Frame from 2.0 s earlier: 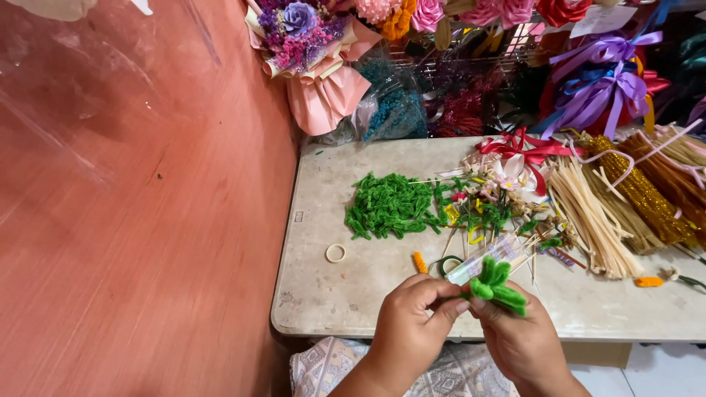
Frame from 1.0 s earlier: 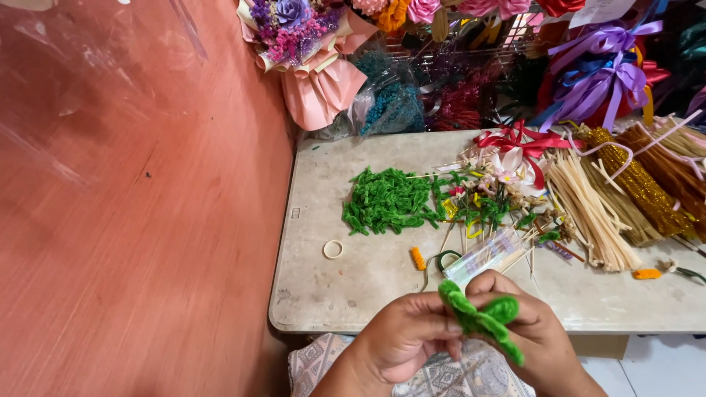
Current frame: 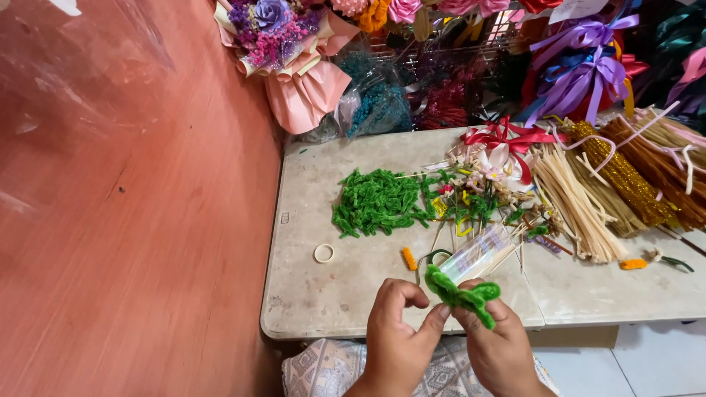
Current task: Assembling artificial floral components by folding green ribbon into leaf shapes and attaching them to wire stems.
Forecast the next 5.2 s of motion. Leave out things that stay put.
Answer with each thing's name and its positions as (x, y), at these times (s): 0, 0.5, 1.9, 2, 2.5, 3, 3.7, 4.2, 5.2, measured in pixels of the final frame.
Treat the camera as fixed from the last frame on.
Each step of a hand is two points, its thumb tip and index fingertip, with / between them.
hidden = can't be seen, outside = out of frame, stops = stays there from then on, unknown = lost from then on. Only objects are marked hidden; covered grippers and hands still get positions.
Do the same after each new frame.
bunch of green pipe-cleaner leaves: (462, 297) (456, 319) (421, 311) (424, 312) (454, 351) (457, 363) (451, 351) (464, 362) (409, 289)
left hand: (444, 305)/(427, 303) (448, 317)/(445, 302) (429, 332)/(437, 322) (429, 336)/(443, 328) (440, 346)/(439, 346) (441, 356)/(441, 356) (442, 351)/(439, 339) (450, 347)/(454, 348) (407, 300)/(417, 301)
right hand: (460, 309)/(458, 296) (461, 318)/(460, 310) (449, 355)/(468, 311) (474, 353)/(480, 292) (487, 350)/(474, 330) unknown

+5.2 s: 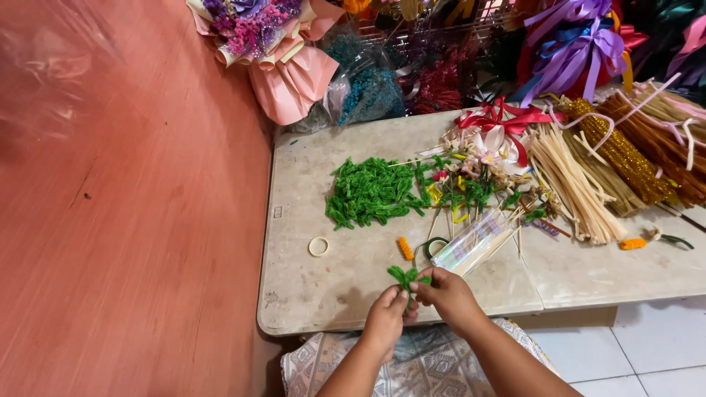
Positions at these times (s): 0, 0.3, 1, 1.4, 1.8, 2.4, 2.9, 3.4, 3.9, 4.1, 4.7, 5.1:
bunch of green pipe-cleaner leaves: (407, 280) (399, 254) (413, 275) (410, 277) (406, 278) (402, 277) (401, 278) (402, 279) (400, 275) (399, 276) (399, 278) (411, 278)
single green pipe-cleaner leaf: hidden hidden hidden hidden hidden hidden hidden (410, 299) (411, 303) (412, 303) (409, 300) (393, 282)
left hand: (406, 291)/(416, 291) (393, 263)/(398, 262) (402, 274)/(404, 273) (405, 282)/(405, 284) (400, 282)/(399, 285) (397, 289)/(396, 290) (404, 307)/(404, 299) (409, 316)/(405, 311) (406, 320)/(403, 314) (406, 318)/(403, 316) (404, 315)/(402, 312) (393, 308)/(389, 305)
right hand: (412, 286)/(415, 287) (404, 257)/(410, 260) (414, 262)/(412, 258) (417, 265)/(414, 260) (415, 266)/(410, 257) (412, 272)/(407, 261) (411, 282)/(407, 272) (411, 287)/(405, 275) (410, 288)/(404, 276) (411, 284)/(403, 275) (409, 290)/(403, 270) (427, 280)/(430, 269)

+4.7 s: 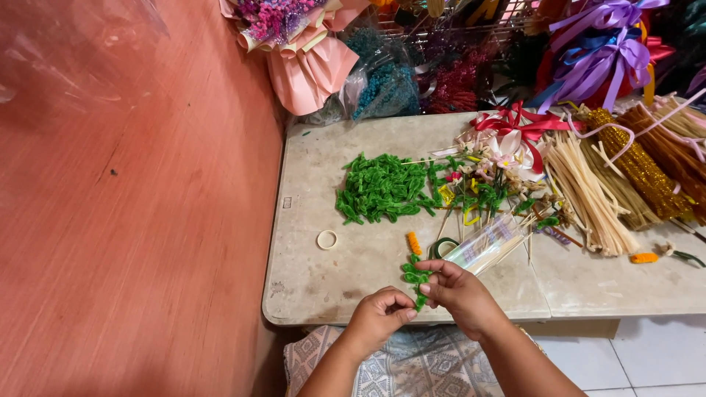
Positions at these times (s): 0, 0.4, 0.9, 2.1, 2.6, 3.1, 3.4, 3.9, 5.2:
single green pipe-cleaner leaf: (421, 298) (406, 278) (385, 278) (384, 273) (382, 276) (376, 275) (361, 275) (365, 281) outside
thin wooden skewer: (529, 245) (529, 245) (529, 245) (529, 245) (529, 245) (529, 245) (529, 245) (540, 248) outside
left hand: (415, 312)/(413, 309) (404, 304)/(400, 301) (389, 301)/(384, 298) (387, 295)/(382, 292) (385, 298)/(381, 294) (380, 299)/(375, 295) (368, 297)/(364, 294) (368, 303)/(364, 300) outside
right hand: (422, 288)/(417, 267) (438, 278)/(441, 268) (434, 294)/(433, 292) (450, 326)/(437, 296) unknown

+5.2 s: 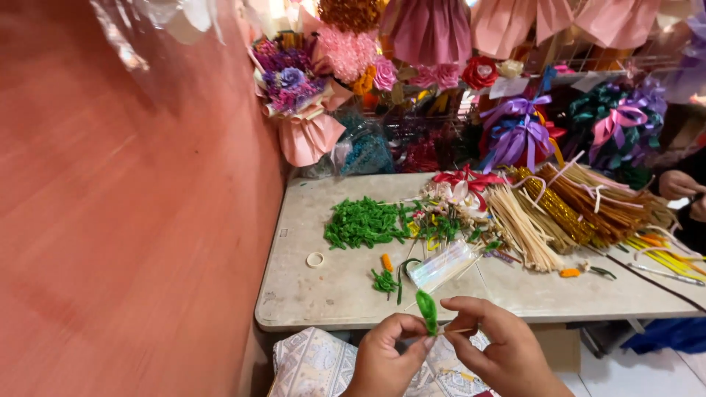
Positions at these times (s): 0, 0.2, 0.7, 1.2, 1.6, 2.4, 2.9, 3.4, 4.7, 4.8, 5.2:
single green pipe-cleaner leaf: (427, 311) (425, 317) (428, 311) (412, 317) (407, 309) (374, 300) (373, 297) (377, 299) (343, 279) (341, 280) (350, 282)
thin wooden skewer: (455, 331) (449, 328) (448, 332) (425, 319) (407, 304) (385, 345) (389, 331) (390, 321) (375, 332) stops
left hand: (432, 339)/(427, 334) (441, 346)/(432, 343) (441, 337)/(438, 336) (429, 333)/(424, 330) (414, 333)/(415, 329) (390, 321)/(388, 320) (388, 316)/(386, 318) (392, 319)/(389, 320) (361, 298)/(362, 294) (359, 298)/(358, 295) (366, 303)/(366, 300)
right hand: (451, 336)/(445, 301) (447, 337)/(450, 297) (448, 335)/(446, 318) (429, 330)/(432, 325) (421, 317)/(419, 314) (399, 379)/(391, 358) outside (386, 394)/outside (385, 395)/outside stops

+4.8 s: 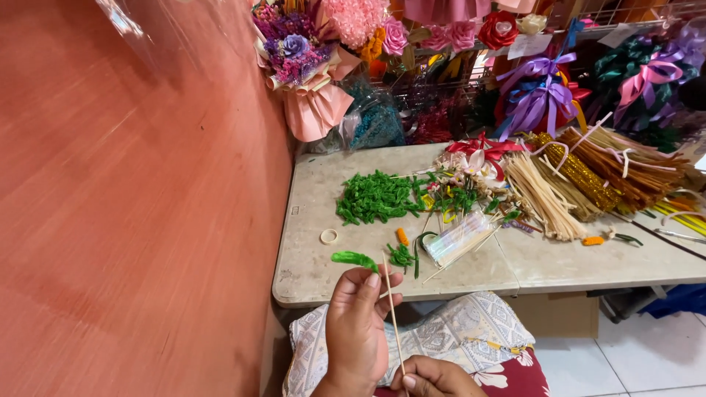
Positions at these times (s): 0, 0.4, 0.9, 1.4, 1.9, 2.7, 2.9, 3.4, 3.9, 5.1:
single green pipe-cleaner leaf: (355, 260) (365, 261) (368, 259) (370, 258) (364, 259) (383, 259) (381, 259) (352, 255) (414, 266) (423, 282)
thin wooden skewer: (393, 313) (395, 317) (399, 313) (409, 316) (491, 261) (411, 314) (411, 315) (481, 269) (445, 294) (449, 287)
left hand: (375, 279)/(374, 276) (383, 284)/(383, 282) (386, 282)/(387, 280) (382, 281)/(385, 277) (376, 283)/(382, 280) (399, 283)/(402, 281) (397, 282)/(399, 280) (375, 279)/(375, 270) (432, 293)/(430, 289) (436, 297)/(435, 297)
right hand: (403, 377)/(396, 386) (401, 379)/(398, 391) (408, 372)/(400, 382) (415, 362)/(406, 371) (484, 283)/(472, 286) (416, 360)/(411, 376) (417, 360)/(412, 373) (515, 274)/(522, 270) (443, 306)/(447, 287) (444, 294)/(441, 294)

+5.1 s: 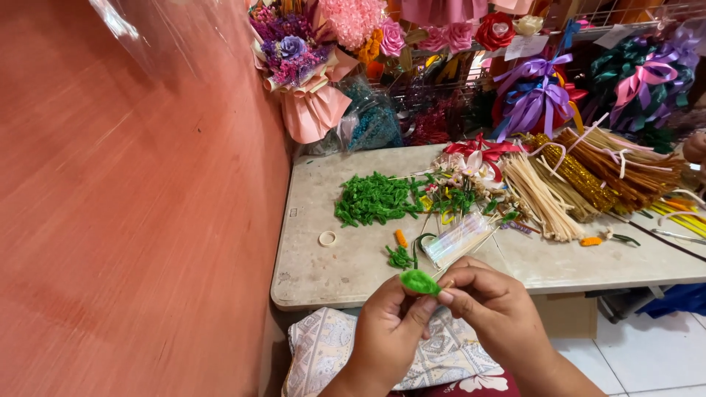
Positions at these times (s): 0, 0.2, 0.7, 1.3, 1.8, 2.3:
single green pipe-cleaner leaf: (420, 283) (399, 271) (393, 270) (408, 282) (410, 283) (402, 275)
thin wooden skewer: (446, 288) (423, 288) (419, 286) (433, 285) (431, 290) (427, 292)
left hand: (433, 298)/(432, 298) (413, 293)/(415, 292) (406, 293)/(411, 292) (422, 296)/(419, 295) (422, 298)/(425, 292) (422, 291)/(424, 288)
right hand: (441, 295)/(438, 295) (428, 282)/(417, 251) (411, 286)/(405, 273) (432, 289)/(427, 292) (431, 295)/(424, 281) (435, 299)/(431, 266)

